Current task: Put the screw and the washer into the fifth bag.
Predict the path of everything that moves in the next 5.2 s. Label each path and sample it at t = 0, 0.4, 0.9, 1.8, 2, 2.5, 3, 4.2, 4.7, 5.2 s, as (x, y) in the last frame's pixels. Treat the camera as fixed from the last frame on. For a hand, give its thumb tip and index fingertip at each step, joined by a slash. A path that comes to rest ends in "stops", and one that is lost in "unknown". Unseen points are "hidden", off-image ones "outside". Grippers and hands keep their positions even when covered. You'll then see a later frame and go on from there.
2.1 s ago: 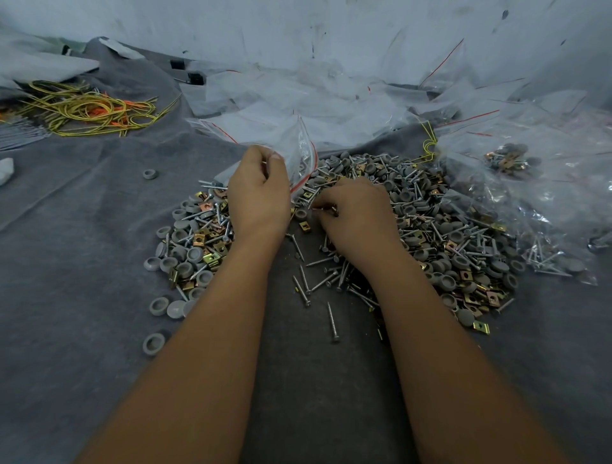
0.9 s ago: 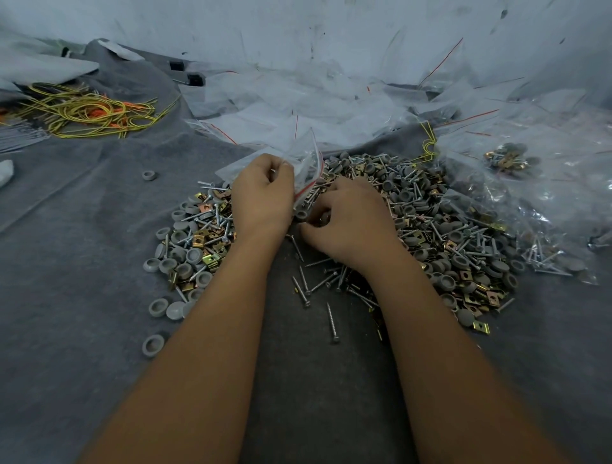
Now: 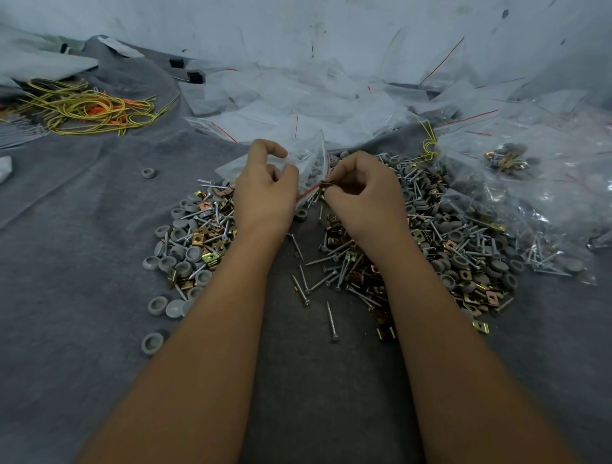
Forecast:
clear zip bag with red seal: (289, 165) (267, 153) (246, 149) (181, 47) (237, 122) (246, 160) (248, 164) stops
left hand: (286, 169)/(286, 157) (251, 150)/(252, 145) (225, 146)/(225, 142) (133, 17)/(134, 2) (224, 117)/(231, 111) (233, 157)/(239, 150) (239, 158)/(244, 153) stops
right hand: (330, 191)/(329, 183) (323, 199)/(316, 179) (275, 214)/(274, 200) (285, 189)/(262, 182) (287, 197)/(277, 198) (318, 195)/(315, 196) (311, 203)/(287, 204) (290, 169)/(284, 151) (276, 229)/(271, 225) (295, 218)/(281, 208)

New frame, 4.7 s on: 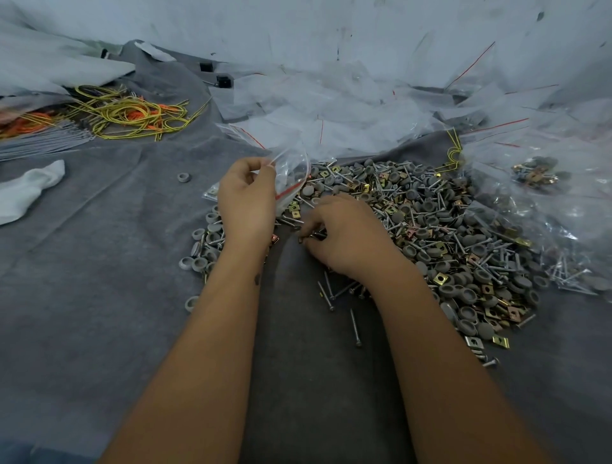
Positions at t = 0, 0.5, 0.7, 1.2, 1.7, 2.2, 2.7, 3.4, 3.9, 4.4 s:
clear zip bag with red seal: (279, 177) (280, 177) (288, 178) (288, 178) (281, 175) (291, 184) (260, 162) (276, 173) (281, 181) (280, 180)
left hand: (267, 165)/(274, 163) (270, 165)/(278, 164) (284, 168)/(293, 172) (281, 171)/(294, 175) (272, 169)/(286, 170) (296, 172)/(302, 181) (255, 151)/(267, 155) (269, 154)/(282, 161) (277, 170)/(284, 179) (278, 172)/(287, 178)
right hand: (302, 236)/(297, 231) (320, 226)/(308, 216) (332, 191)/(325, 182) (336, 188)/(332, 168) (315, 230)/(298, 225) (336, 183)/(331, 168) (292, 221)/(278, 212) (331, 208)/(315, 191) (285, 252)/(282, 241) (306, 224)/(297, 217)

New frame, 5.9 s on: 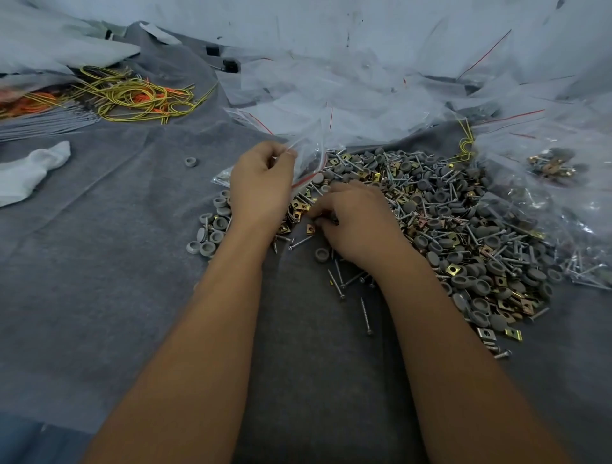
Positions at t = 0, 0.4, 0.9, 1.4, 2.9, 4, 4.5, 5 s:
clear zip bag with red seal: (292, 161) (292, 164) (299, 170) (296, 165) (299, 176) (242, 143) (286, 169) (283, 168)
left hand: (285, 152)/(294, 161) (295, 152)/(300, 164) (301, 156)/(309, 166) (297, 155)/(301, 170) (286, 140)/(289, 164) (232, 137)/(241, 143) (331, 171)/(327, 172) (324, 164)/(332, 157)
right hand: (314, 215)/(302, 208) (331, 173)/(326, 167) (343, 179)/(333, 152) (313, 227)/(292, 225) (322, 185)/(315, 170) (322, 203)/(308, 202) (343, 185)/(329, 171) (341, 179)/(337, 160)

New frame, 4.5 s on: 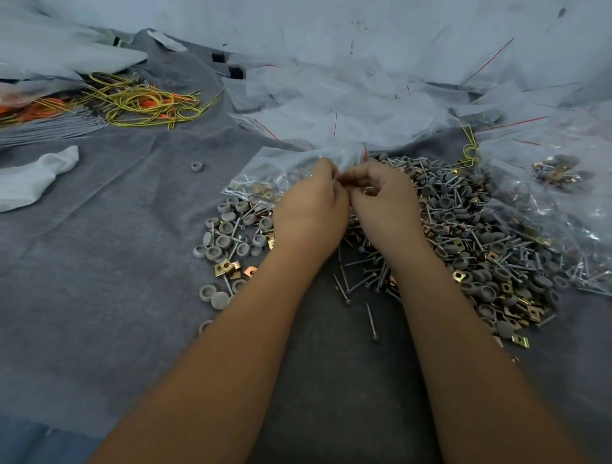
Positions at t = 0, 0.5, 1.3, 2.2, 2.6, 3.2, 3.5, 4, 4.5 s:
clear zip bag with red seal: (292, 174) (289, 174) (303, 161) (282, 151) (306, 160) (312, 164) (311, 167) (311, 168) (302, 171)
left hand: (336, 177)/(332, 177) (329, 170)/(338, 163) (291, 152)/(303, 149) (273, 145)/(280, 143) (296, 154)/(305, 151) (312, 156)/(322, 159) (309, 158)/(320, 160) (312, 160)/(320, 163) (316, 166)/(324, 165)
right hand: (348, 190)/(334, 177) (346, 184)/(342, 165) (351, 202)/(333, 196) (332, 204)/(312, 196) (347, 176)/(343, 168) (380, 154)/(376, 136) (337, 204)/(332, 187) (337, 191)/(343, 189) (335, 185)/(333, 176)

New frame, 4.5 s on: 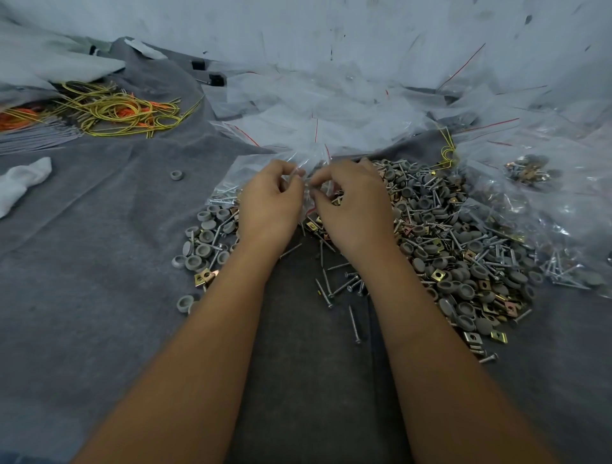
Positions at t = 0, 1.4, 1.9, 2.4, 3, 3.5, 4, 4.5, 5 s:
clear zip bag with red seal: (282, 177) (283, 176) (285, 168) (286, 168) (290, 174) (271, 162) (274, 165) (289, 172) (287, 176)
left hand: (296, 172)/(303, 170) (292, 167)/(299, 171) (272, 161)/(282, 159) (275, 162)/(284, 161) (284, 164)/(295, 167) (255, 159)/(268, 157) (259, 159)/(272, 159) (284, 160)/(291, 168) (285, 167)/(296, 167)
right hand: (314, 190)/(312, 181) (311, 194)/(309, 186) (381, 183)/(372, 167) (354, 196)/(347, 190) (318, 175)/(319, 156) (290, 212)/(296, 187) (313, 208)/(305, 204) (321, 173)/(325, 174) (313, 187)/(308, 179)

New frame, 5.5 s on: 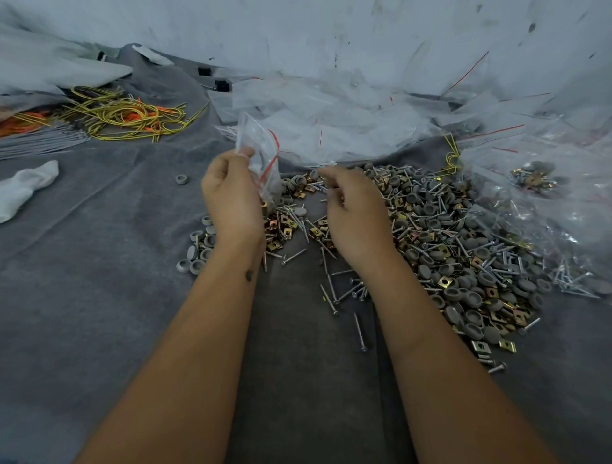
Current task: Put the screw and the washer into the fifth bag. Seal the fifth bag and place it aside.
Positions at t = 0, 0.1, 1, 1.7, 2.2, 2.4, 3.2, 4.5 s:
clear zip bag with red seal: (258, 161) (261, 161) (293, 178) (336, 183) (338, 189) (361, 134) (348, 202) (356, 202)
left hand: (244, 157)/(256, 153) (247, 158)/(259, 154) (334, 166)/(333, 151) (313, 150)/(329, 157) (299, 140)/(309, 174) (309, 38)/(341, 64) (315, 158)/(320, 173) (326, 162)/(322, 165)
right hand: (332, 189)/(320, 163) (314, 210)/(294, 187) (327, 181)/(323, 173) (364, 164)/(362, 165) (377, 144)/(376, 150) (413, 86)/(410, 95) (396, 161)/(395, 163) (391, 160)/(394, 157)

